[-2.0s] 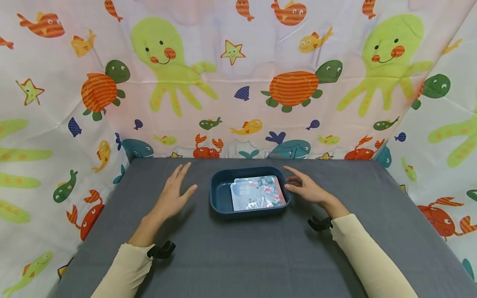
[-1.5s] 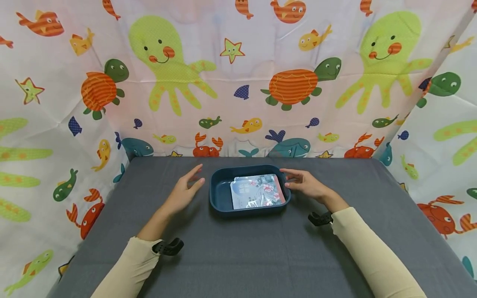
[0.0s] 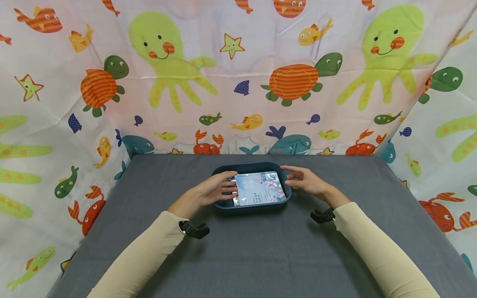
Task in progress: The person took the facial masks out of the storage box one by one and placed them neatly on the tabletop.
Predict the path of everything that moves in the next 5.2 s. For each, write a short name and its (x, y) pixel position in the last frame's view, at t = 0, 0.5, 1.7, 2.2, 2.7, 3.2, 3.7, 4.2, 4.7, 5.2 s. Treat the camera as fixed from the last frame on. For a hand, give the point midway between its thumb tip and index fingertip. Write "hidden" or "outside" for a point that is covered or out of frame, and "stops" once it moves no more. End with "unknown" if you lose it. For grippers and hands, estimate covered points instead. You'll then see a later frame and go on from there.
light blue floral facial mask packet: (259, 189) (262, 188) (179, 172) (160, 181) (154, 182) (154, 184) (149, 192) stops
left hand: (238, 173) (249, 181) (166, 161) (149, 170) (142, 174) (141, 172) (156, 164) (198, 164) (236, 179) (238, 178)

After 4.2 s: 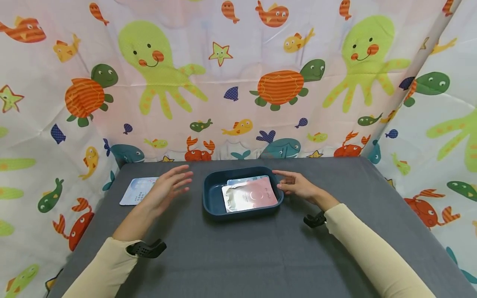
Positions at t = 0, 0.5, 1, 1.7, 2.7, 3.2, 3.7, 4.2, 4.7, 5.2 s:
pink and silver facial mask packet: (249, 195) (249, 195) (252, 193) (253, 193) (236, 185) (202, 181) (175, 179) (177, 185) (186, 192) (188, 191)
left hand: (190, 169) (228, 183) (231, 181) (240, 183) (221, 181) (189, 176) (163, 174) (168, 178) (180, 183) (176, 177)

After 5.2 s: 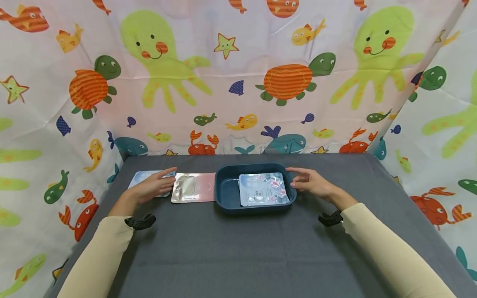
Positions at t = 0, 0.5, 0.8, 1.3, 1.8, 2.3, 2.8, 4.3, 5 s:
light blue floral facial mask packet: (264, 189) (264, 189) (264, 189) (264, 189) (264, 189) (264, 189) (265, 191) (263, 193) (246, 185)
left hand: (180, 172) (181, 172) (187, 169) (206, 165) (231, 175) (243, 176) (245, 178) (250, 181) (234, 176)

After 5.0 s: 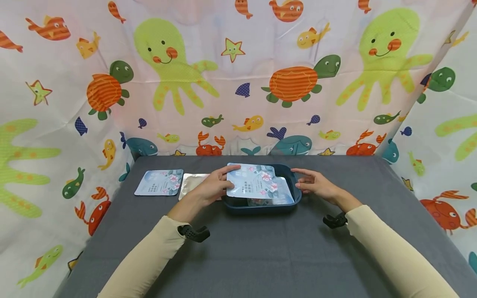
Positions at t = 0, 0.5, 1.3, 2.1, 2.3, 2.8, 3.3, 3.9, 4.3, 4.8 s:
light blue floral facial mask packet: (251, 180) (229, 185) (167, 200) (141, 214) stops
left hand: (240, 176) (218, 178) (160, 192) (134, 203) (131, 199) (141, 184) (193, 172) (246, 174) (253, 176) (253, 176)

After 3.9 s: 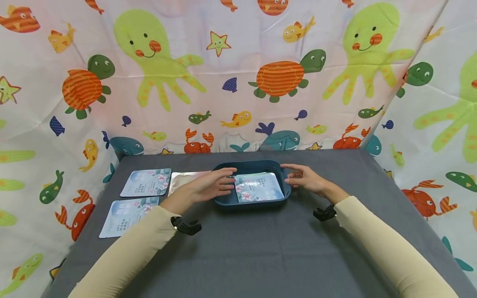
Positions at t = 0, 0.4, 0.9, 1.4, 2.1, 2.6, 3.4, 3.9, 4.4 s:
light blue floral facial mask packet: (258, 188) (258, 188) (262, 186) (262, 185) (256, 179) (229, 177) (165, 188) (168, 210) (174, 213)
left hand: (235, 171) (242, 172) (242, 172) (251, 174) (249, 181) (225, 176) (168, 191) (172, 206) (178, 208)

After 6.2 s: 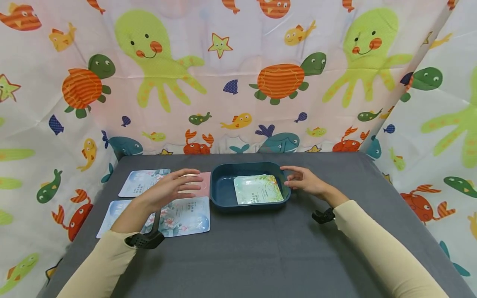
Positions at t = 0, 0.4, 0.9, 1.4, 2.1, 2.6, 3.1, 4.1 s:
green facial mask packet: (258, 189) (258, 189) (258, 189) (261, 186) (259, 191) (257, 189) (249, 180) (188, 202)
left hand: (200, 175) (238, 177) (242, 176) (244, 175) (252, 187) (252, 188) (241, 180) (183, 198)

